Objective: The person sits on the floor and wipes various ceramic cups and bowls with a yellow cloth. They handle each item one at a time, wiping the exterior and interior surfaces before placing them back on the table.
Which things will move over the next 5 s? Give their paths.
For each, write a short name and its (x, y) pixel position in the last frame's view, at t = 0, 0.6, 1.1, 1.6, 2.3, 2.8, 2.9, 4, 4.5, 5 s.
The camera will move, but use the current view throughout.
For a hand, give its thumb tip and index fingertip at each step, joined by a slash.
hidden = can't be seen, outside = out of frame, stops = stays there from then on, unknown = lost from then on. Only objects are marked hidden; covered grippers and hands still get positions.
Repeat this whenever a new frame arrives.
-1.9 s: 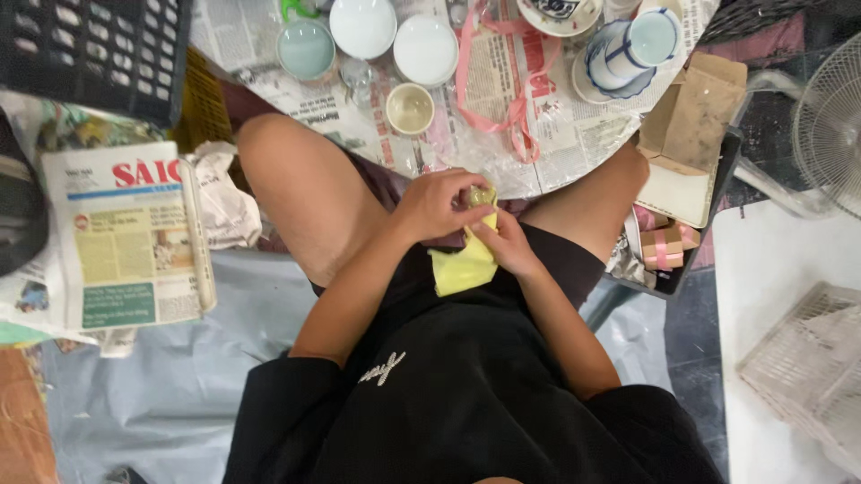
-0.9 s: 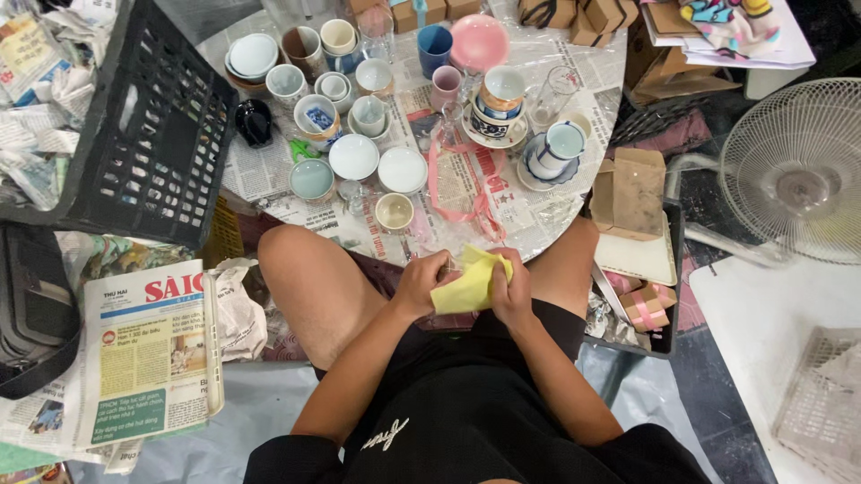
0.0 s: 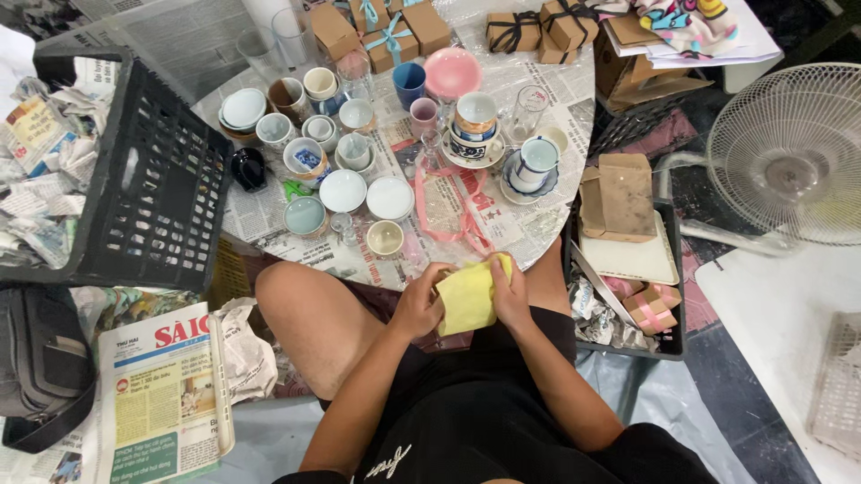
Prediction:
yellow cloth: (468, 296) (453, 304) (458, 301) (461, 301) (457, 296) (457, 296) (457, 304) (454, 350) (454, 358) (467, 304)
small clear glass: (439, 286) (440, 288) (439, 292) hidden hidden hidden hidden (440, 300) (447, 309) (456, 314)
left hand: (451, 292)/(454, 268) (440, 277)/(441, 305) (446, 296)/(447, 294) (446, 294)/(449, 264) (442, 286)/(445, 288) (445, 299)/(445, 271) (447, 298)/(445, 266) (456, 310)/(455, 286) (461, 310)/(443, 310) (453, 293)/(454, 325)
right hand: (494, 263)/(484, 265) (482, 287)/(481, 282) (484, 276)/(480, 279) (487, 270)/(480, 273) (480, 282)/(479, 279) (483, 272)/(479, 274) (477, 275)/(469, 278) (466, 331)/(456, 326) (465, 338)/(461, 329) (475, 302)/(480, 292)

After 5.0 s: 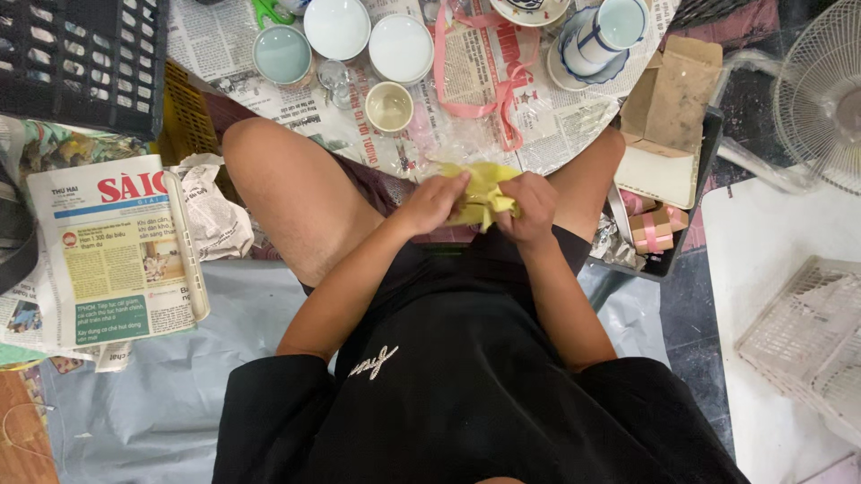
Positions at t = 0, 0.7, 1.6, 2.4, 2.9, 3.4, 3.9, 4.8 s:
yellow cloth: (483, 195) (486, 195) (489, 180) (474, 222) (444, 234) (440, 204) (450, 190) (436, 189)
small clear glass: (461, 199) (465, 203) (465, 211) (464, 185) (396, 131) (377, 99) stops
left hand: (464, 174)/(457, 210) (476, 213)/(460, 201) (471, 194)/(470, 217) (472, 198)/(475, 164) (409, 143)/(413, 95) (384, 105)/(378, 67) (395, 99)/(384, 50) outside
right hand: (493, 194)/(502, 184) (525, 170)/(505, 173) (513, 197)/(511, 194) (507, 176)/(482, 179) (504, 184)/(471, 199) (497, 183)/(470, 182) (513, 164)/(482, 168) (499, 163)/(468, 171)

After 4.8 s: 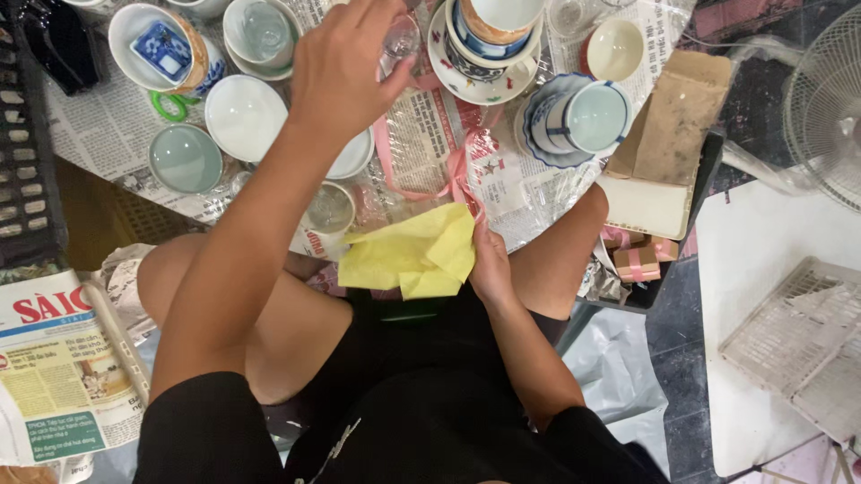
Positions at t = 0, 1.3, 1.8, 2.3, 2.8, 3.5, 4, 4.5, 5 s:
yellow cloth: (414, 253) (423, 281) (467, 272) (452, 300) (457, 273) (429, 251) (422, 231) (429, 232) (431, 231)
small clear glass: (398, 43) (402, 272) (422, 281) (405, 270) (413, 273) (426, 271) (413, 258) (412, 257) (416, 266)
left hand: (403, 61)/(398, 13) (424, 285)/(426, 256) (436, 300)/(433, 258) (430, 284)/(441, 263) (431, 289)/(428, 256) (433, 285)/(441, 255) (428, 260)/(412, 252) (426, 265)/(408, 262) (429, 281)/(425, 249)
right hand: (485, 222)/(450, 226) (448, 265)/(441, 254) (502, 276)/(499, 274) (477, 320)/(481, 309) (497, 270)/(491, 264) (469, 215)/(444, 211) (465, 216)/(451, 216) (471, 223)/(459, 225) (475, 220)/(461, 222)

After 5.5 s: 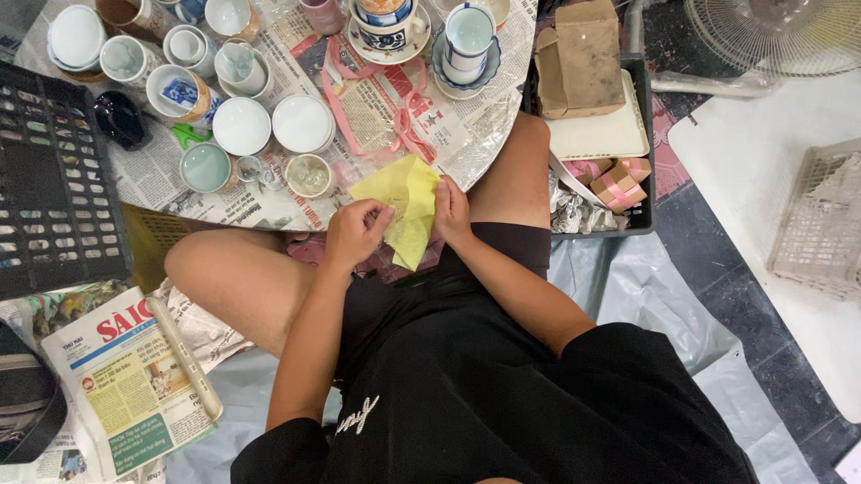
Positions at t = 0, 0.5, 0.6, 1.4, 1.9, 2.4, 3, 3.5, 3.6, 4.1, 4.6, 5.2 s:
left hand: (393, 210)/(385, 212) (390, 210)/(387, 219) (392, 212)/(387, 219) (395, 223)/(387, 191) (392, 213)/(384, 219) (399, 228)/(390, 199) (393, 214)/(380, 214) (387, 207)/(388, 215) (391, 215)/(386, 223) (393, 229)/(384, 217) (389, 213)/(379, 217) (391, 215)/(382, 216)

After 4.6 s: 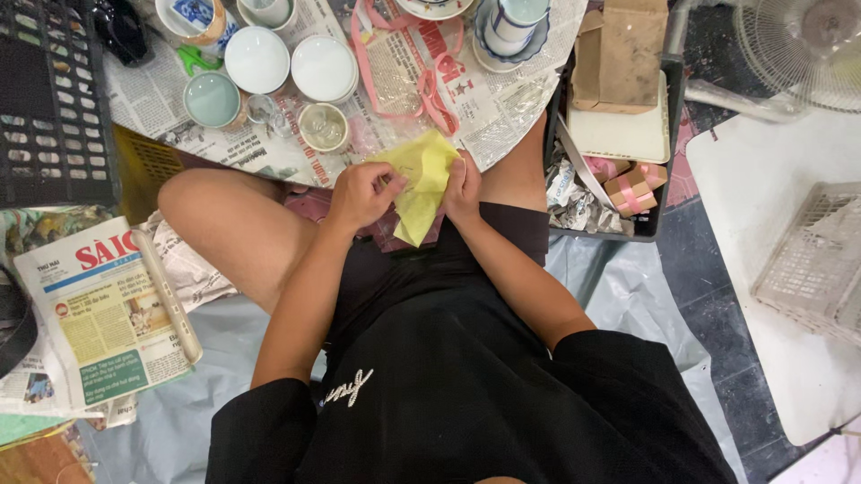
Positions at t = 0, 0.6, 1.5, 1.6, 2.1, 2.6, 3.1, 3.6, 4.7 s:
yellow cloth: (421, 180) (420, 182) (400, 227) (405, 224) (415, 218) (428, 206) (424, 192) (431, 179) (427, 179)
small clear glass: (394, 181) (394, 179) (401, 178) (397, 180) (384, 170) (381, 169) (405, 183) (401, 177) hidden
left hand: (407, 179)/(395, 183) (408, 182)/(397, 182) (409, 187)/(417, 163) (411, 186)/(416, 163) (411, 184)/(393, 163) (407, 177)/(387, 160) (409, 170)/(407, 188) stops
right hand: (458, 160)/(445, 164) (454, 158)/(447, 167) (422, 196)/(412, 187) (423, 194)/(413, 185) (435, 190)/(427, 172) (444, 171)/(440, 156) (451, 163)/(450, 166) (455, 153)/(449, 149) (453, 153)/(448, 152)

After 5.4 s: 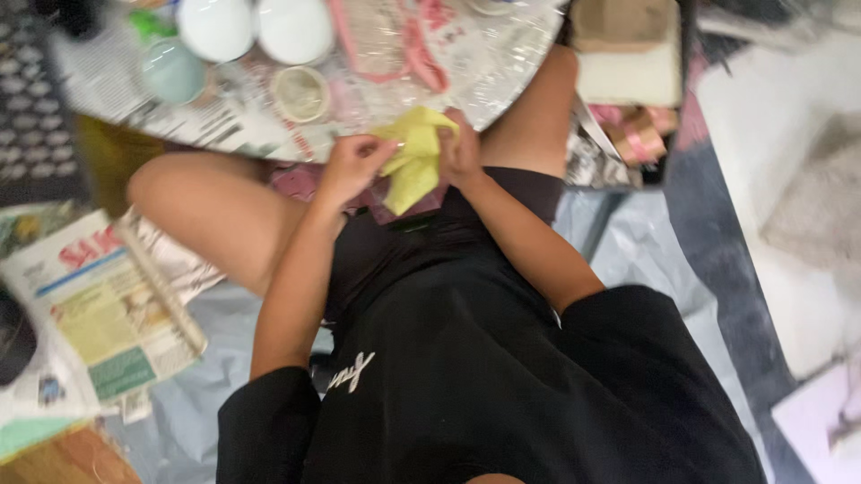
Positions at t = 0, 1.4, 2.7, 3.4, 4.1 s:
yellow cloth: (413, 155) (399, 179) (399, 184) (394, 166) (417, 167)
left hand: (395, 144)/(392, 152) (403, 162)/(378, 155) (373, 127)/(392, 153) (379, 147)/(383, 129) (404, 152)/(390, 157)
right hand: (438, 123)/(434, 120) (408, 171)/(404, 143) (425, 196)/(438, 171) (426, 168)/(433, 139) (443, 124)/(438, 122)

